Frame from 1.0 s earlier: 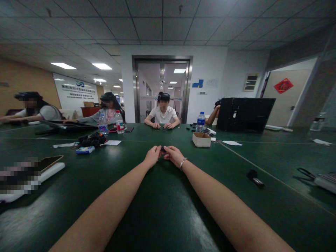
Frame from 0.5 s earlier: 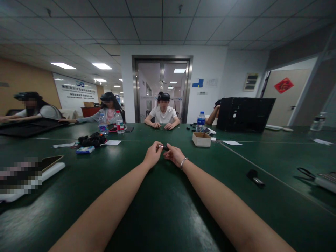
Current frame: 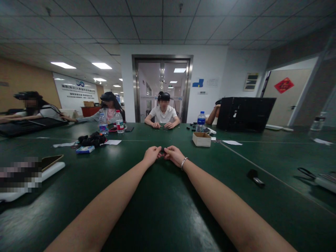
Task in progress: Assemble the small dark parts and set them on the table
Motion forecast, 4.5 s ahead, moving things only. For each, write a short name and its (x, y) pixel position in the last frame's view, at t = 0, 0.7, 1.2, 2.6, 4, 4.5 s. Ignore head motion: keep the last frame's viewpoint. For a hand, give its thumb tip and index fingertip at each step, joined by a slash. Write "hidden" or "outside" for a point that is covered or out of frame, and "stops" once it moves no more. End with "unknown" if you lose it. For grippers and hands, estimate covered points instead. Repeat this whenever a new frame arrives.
left hand: (162, 147)/(160, 152) (161, 147)/(160, 153) (164, 148)/(162, 143) (163, 147)/(161, 149) stops
right hand: (163, 148)/(167, 149) (162, 149)/(167, 150) (167, 143)/(167, 150) (164, 145)/(167, 150) stops

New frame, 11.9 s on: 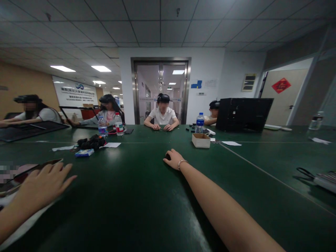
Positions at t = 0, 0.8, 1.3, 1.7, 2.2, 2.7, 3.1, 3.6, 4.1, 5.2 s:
right hand: (163, 160)/(165, 156) (173, 162)/(170, 157) (167, 158)/(168, 152) (162, 163)/(161, 153) (162, 158)/(163, 154) (164, 160)/(164, 154) (163, 156)/(164, 152) (167, 153)/(166, 149) (167, 151)/(168, 151) (168, 146)/(170, 151)

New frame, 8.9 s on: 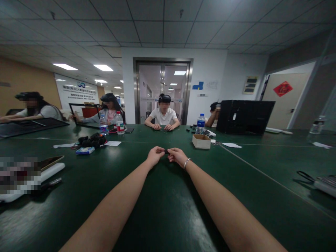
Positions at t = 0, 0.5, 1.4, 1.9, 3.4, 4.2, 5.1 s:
left hand: (166, 153)/(164, 151) (166, 153)/(164, 151) (166, 153)/(164, 150) (163, 150)/(164, 152) (163, 148)/(164, 155) stops

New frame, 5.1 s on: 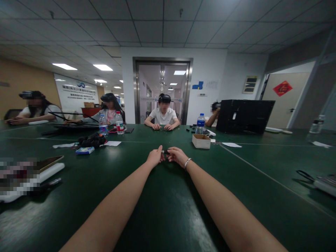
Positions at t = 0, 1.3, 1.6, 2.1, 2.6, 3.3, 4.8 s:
left hand: (162, 146)/(164, 156) (161, 147)/(162, 154) (165, 151)/(166, 149) (164, 148)/(164, 152) (163, 146)/(163, 156) (163, 149)/(163, 153) (151, 159)/(148, 157)
right hand: (167, 151)/(169, 150) (168, 151)/(169, 150) (169, 150)/(170, 149) (169, 150)/(169, 149) (168, 152)/(168, 150) (169, 151)/(169, 149) (169, 158)/(171, 160)

